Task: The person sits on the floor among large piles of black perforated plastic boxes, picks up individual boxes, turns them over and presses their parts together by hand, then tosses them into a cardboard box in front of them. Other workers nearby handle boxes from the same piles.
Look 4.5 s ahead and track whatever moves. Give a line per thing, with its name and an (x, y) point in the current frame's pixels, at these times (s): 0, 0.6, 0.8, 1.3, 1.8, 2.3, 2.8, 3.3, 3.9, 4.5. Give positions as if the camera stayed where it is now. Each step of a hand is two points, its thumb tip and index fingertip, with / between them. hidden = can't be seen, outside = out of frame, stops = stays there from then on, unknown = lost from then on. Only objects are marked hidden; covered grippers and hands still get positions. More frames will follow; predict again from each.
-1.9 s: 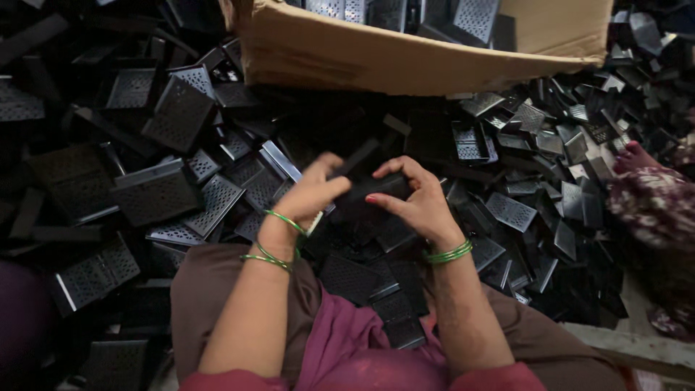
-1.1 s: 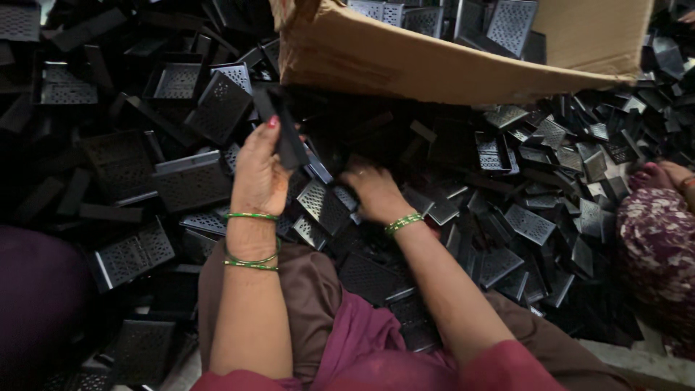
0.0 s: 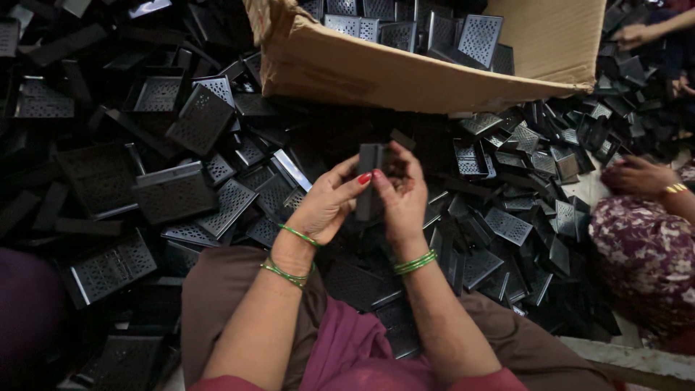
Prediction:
black perforated plastic box half: (366, 180) (367, 174) (366, 177) (363, 181) (377, 184) (549, 27) hidden hidden hidden hidden
black perforated plastic box half: (378, 178) (380, 172) (377, 175) (374, 177) (379, 181) (551, 27) hidden hidden hidden hidden
black perforated plastic box half: (291, 171) (291, 171) (291, 171) (291, 171) (291, 171) (291, 169) (284, 169) (327, 174) (350, 169) (355, 181)
black perforated plastic box half: hidden hidden hidden hidden hidden hidden hidden (372, 214) (364, 167) (366, 183)
left hand: (365, 178)/(373, 156) (368, 176)/(374, 151) (367, 176)/(375, 150) (364, 171)/(371, 163) (368, 170)/(357, 172) (302, 167)/(268, 160) (286, 178)/(276, 168) (307, 144)/(311, 133) (351, 168)/(340, 146) (342, 170)/(341, 147)
right hand: (378, 174)/(395, 145) (375, 174)/(391, 142) (377, 176)/(390, 138) (378, 172)/(390, 146) (399, 169)/(388, 176) (605, 5)/outside (349, 188)/(373, 174) (370, 194)/(382, 176) (356, 186)/(366, 158) (362, 190)/(366, 156)

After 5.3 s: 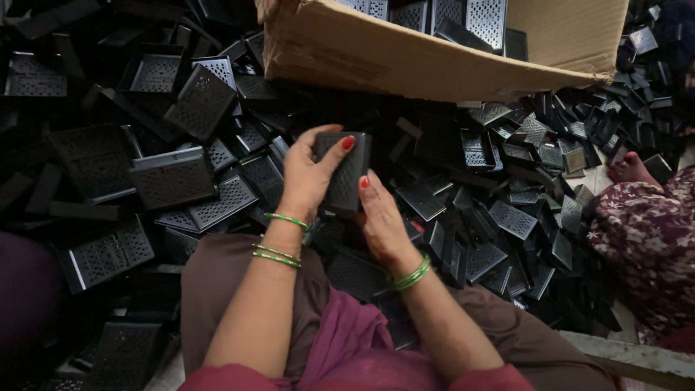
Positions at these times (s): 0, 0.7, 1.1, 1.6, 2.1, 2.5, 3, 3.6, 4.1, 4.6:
black perforated plastic box half: (342, 171) (324, 175) (524, 45) hidden hidden hidden hidden hidden hidden hidden
black perforated plastic box half: (350, 172) (329, 175) (527, 44) hidden hidden hidden hidden hidden hidden hidden
black perforated plastic box half: (202, 102) (202, 102) (202, 102) (211, 85) (256, 97) (309, 171) (360, 205) (352, 193) (352, 198) (371, 200)
black perforated plastic box half: hidden hidden hidden hidden (324, 196) (384, 153) (369, 185) (353, 191) (352, 194) (368, 197)
left hand: (349, 141)/(338, 128) (287, 122)/(303, 149) (258, 105)/(217, 102) (228, 111)/(175, 80) (264, 116)/(251, 78) (272, 122)/(307, 112) (320, 173)/(341, 156) (320, 169)/(339, 155) (317, 168)/(340, 156) (357, 184)/(358, 183)
right hand: (366, 181)/(347, 164) (338, 203)/(345, 182) (502, 84)/(544, 52) (392, 152)/(399, 147) (318, 207)/(326, 178) (420, 171)/(424, 159) (361, 221)/(376, 184) (353, 219)/(358, 188) (346, 220)/(355, 188) (381, 198)/(384, 187)

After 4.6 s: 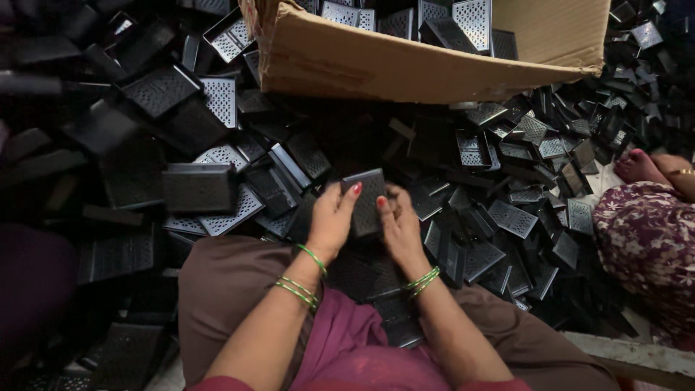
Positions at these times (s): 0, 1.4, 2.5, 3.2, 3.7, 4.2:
black perforated plastic box half: (308, 155) (309, 158) (349, 176) (349, 176) (344, 175) (375, 191)
black perforated plastic box half: hidden (375, 190) (368, 173) (353, 176) (348, 176) (377, 189)
left hand: (355, 188)/(357, 187) (297, 163)/(283, 162) (339, 159)/(355, 153) (336, 165)/(344, 156) (352, 171)/(349, 163) (365, 178)/(355, 184)
right hand: (379, 201)/(383, 190) (370, 200)/(391, 174) (366, 187)/(377, 155) (351, 193)/(357, 160) (361, 191)/(358, 159) (391, 181)/(388, 182)

